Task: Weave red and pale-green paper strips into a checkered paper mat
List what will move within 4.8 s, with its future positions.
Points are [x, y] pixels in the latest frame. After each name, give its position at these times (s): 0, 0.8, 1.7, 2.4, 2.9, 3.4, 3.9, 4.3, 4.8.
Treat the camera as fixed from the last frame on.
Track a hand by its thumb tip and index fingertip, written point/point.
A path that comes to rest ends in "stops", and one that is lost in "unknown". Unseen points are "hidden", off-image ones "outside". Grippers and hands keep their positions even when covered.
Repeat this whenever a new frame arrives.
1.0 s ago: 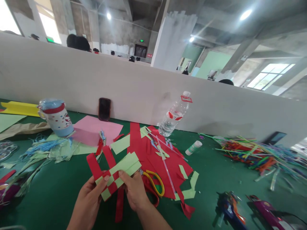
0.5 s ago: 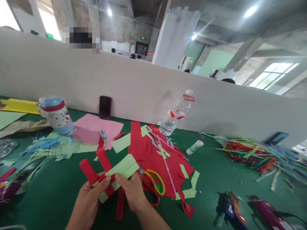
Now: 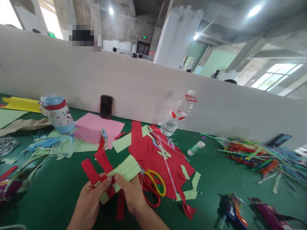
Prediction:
red and pale-green woven paper mat: [116, 177] [117, 177] [117, 177] [117, 178] [115, 180] [111, 175] [114, 179] [109, 177] [106, 176]
left hand: [113, 180]/[111, 173] [105, 174]/[107, 170] [110, 176]/[109, 174] [112, 179]/[111, 174] [111, 178]/[111, 179] [107, 174]/[106, 175] [108, 177]/[108, 181] [106, 174]/[107, 177] [105, 174]/[104, 176]
right hand: [116, 175]/[117, 160] [119, 173]/[121, 159] [119, 173]/[120, 161] [117, 174]/[119, 161] [114, 176]/[116, 163] [118, 170]/[119, 165] [130, 163]/[130, 160] [128, 171]/[125, 172] [119, 185]/[115, 180]

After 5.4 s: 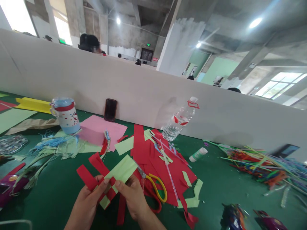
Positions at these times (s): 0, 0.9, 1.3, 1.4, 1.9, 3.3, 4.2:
red and pale-green woven paper mat: [114, 180] [114, 206] outside outside outside outside outside
left hand: [109, 179]/[108, 179] [112, 202]/[112, 205] [110, 221]/[106, 228] [110, 226]/[107, 228] [107, 228]/outside [98, 217]/[106, 188] [97, 229]/[106, 226]
right hand: [115, 181]/[113, 171] [133, 201]/[134, 185] [129, 213]/[133, 186] [120, 224]/[122, 200] [114, 226]/[111, 229] [116, 224]/outside [134, 210]/[134, 194]

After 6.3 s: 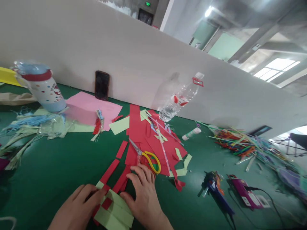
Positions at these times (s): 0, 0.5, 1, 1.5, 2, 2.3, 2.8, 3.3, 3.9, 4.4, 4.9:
red and pale-green woven paper mat: [113, 205] [114, 204] [108, 205] [106, 206] [106, 206] [105, 207] [104, 207] [104, 208] [111, 207] stops
loose red paper strip: [125, 183] [133, 171] [132, 164] stops
left hand: [86, 206]/[107, 190] [86, 205]/[107, 190] [87, 201]/[105, 186] [83, 207]/[102, 192] [88, 204]/[101, 193] [89, 200]/[102, 192] [93, 219]/[103, 196] [95, 221]/[103, 198] [97, 220]/[105, 199] [100, 217]/[106, 194] [99, 216]/[107, 191]
right hand: [125, 188]/[127, 176] [136, 178]/[132, 161] [109, 201]/[112, 190] [107, 205]/[107, 198] [109, 199]/[110, 189] [109, 192]/[111, 192] [110, 186]/[111, 189] [110, 186]/[112, 190] [121, 182]/[121, 176] [119, 182]/[120, 172] [123, 183]/[119, 177]

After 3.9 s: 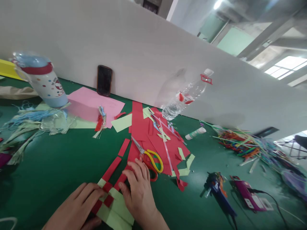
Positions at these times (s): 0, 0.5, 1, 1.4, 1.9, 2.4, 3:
left hand: [98, 217]/[106, 196] [102, 214]/[107, 191] [101, 213]/[109, 189] [101, 210]/[109, 189] [95, 208]/[110, 201] [94, 209]/[109, 201] outside/[111, 202]
right hand: [123, 181]/[123, 175] [120, 180]/[122, 170] [125, 182]/[121, 176] [122, 204]/[119, 201] [117, 222]/[116, 219] [115, 224]/[116, 220] [116, 225]/[118, 220]

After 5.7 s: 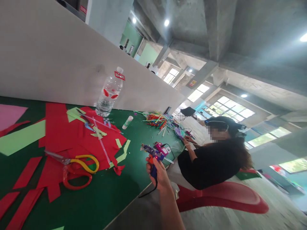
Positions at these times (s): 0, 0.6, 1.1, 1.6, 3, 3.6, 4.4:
blue hot glue gun: [153, 158] [90, 168] [46, 208] [45, 215] [46, 219] [46, 214] [89, 173]
right hand: [154, 157]/[150, 157] [90, 174]/[90, 184] [38, 226]/[55, 226] outside/[48, 216] outside/[50, 214] outside/[50, 224] [94, 178]/[90, 192]

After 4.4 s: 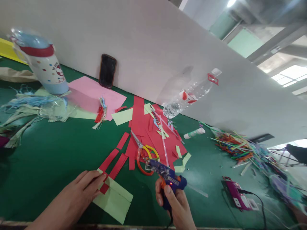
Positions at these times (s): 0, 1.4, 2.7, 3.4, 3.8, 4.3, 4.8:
red and pale-green woven paper mat: [112, 194] [111, 195] [107, 210] [108, 213] [108, 213] [105, 215] [111, 203]
blue hot glue gun: [167, 177] [193, 181] [198, 192] stops
left hand: [84, 191]/[103, 188] [96, 217]/[107, 182] [96, 219]/[105, 200] [97, 212]/[107, 198] [95, 218]/[105, 197] [90, 218]/[102, 204] [93, 225]/[99, 203]
right hand: [166, 183]/[157, 191] [191, 185]/[198, 179] [124, 228]/[116, 218] [133, 223]/[122, 222] [132, 223]/[121, 223] outside/[118, 229] [143, 206]/[130, 200]

